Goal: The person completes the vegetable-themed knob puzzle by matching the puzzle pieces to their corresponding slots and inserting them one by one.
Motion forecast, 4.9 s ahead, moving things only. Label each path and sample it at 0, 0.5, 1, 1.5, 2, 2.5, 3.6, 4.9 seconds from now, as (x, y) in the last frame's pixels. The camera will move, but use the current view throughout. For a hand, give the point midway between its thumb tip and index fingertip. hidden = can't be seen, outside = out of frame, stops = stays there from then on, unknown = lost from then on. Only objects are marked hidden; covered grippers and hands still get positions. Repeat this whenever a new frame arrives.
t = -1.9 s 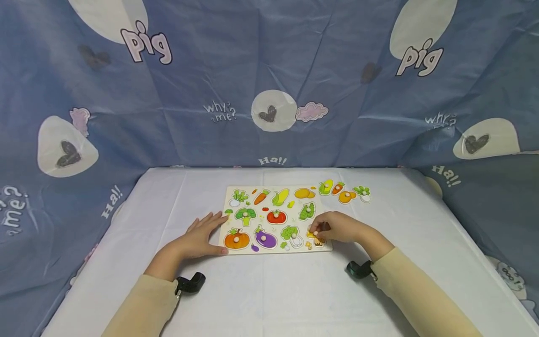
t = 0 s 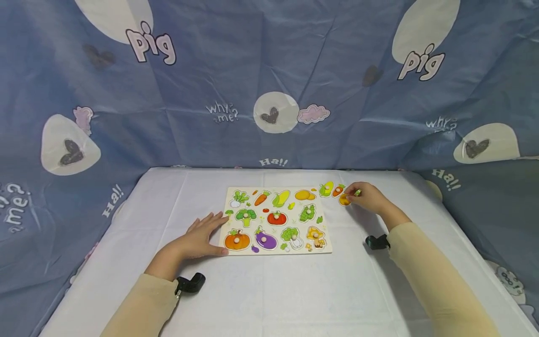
orange potato puzzle piece: (346, 199) (346, 200) (346, 200) (343, 201) (328, 195) (312, 195) (302, 195) (304, 195)
right hand: (340, 196) (340, 198) (340, 199) (338, 198) (323, 194) (307, 193) (297, 194) (331, 187)

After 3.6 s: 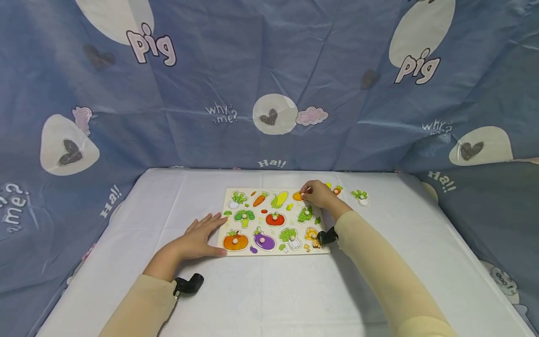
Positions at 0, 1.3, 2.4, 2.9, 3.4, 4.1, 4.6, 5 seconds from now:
white radish puzzle piece with green leaves: (360, 197) (360, 197) (360, 197) (361, 196) (360, 197) (357, 196) (342, 195) (327, 199)
right hand: (296, 195) (329, 188) (356, 196) (355, 198) (355, 198) (352, 196) (337, 195) (323, 199)

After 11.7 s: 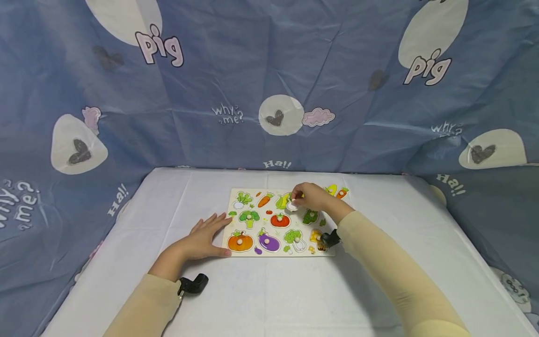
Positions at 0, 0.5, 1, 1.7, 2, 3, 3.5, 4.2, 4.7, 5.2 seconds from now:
white radish puzzle piece with green leaves: (291, 203) (280, 199) (261, 198) (243, 199) stops
right hand: (287, 203) (275, 199) (256, 197) (238, 197) (235, 198) (234, 201) (235, 199) (246, 198) (268, 197) (286, 200)

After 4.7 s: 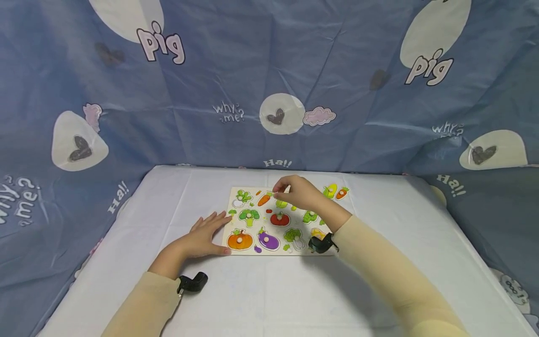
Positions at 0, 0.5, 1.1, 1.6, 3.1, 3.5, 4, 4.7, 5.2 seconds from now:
yellow and green corn puzzle piece: (330, 191) (330, 191) (330, 191) (330, 191) (330, 191) (322, 190) (302, 192) (282, 200) (283, 200)
right hand: (268, 196) (286, 199) (312, 195) (321, 191) (325, 188) (317, 188) (297, 189) (278, 197) (276, 199)

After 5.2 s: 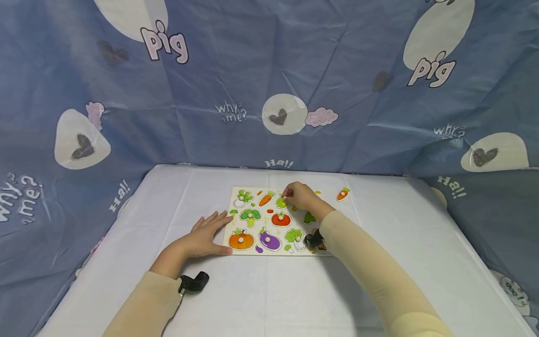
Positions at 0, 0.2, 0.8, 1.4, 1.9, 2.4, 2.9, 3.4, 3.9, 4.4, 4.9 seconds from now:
orange carrot puzzle piece: (343, 194) (343, 194) (343, 194) (343, 194) (343, 194) (343, 195) (343, 195) (343, 195) (342, 194) (333, 190) (308, 187)
right hand: (278, 200) (278, 200) (285, 193) (314, 186) (335, 188) (337, 192) (336, 194) (335, 195) (335, 193) (325, 188) (301, 186)

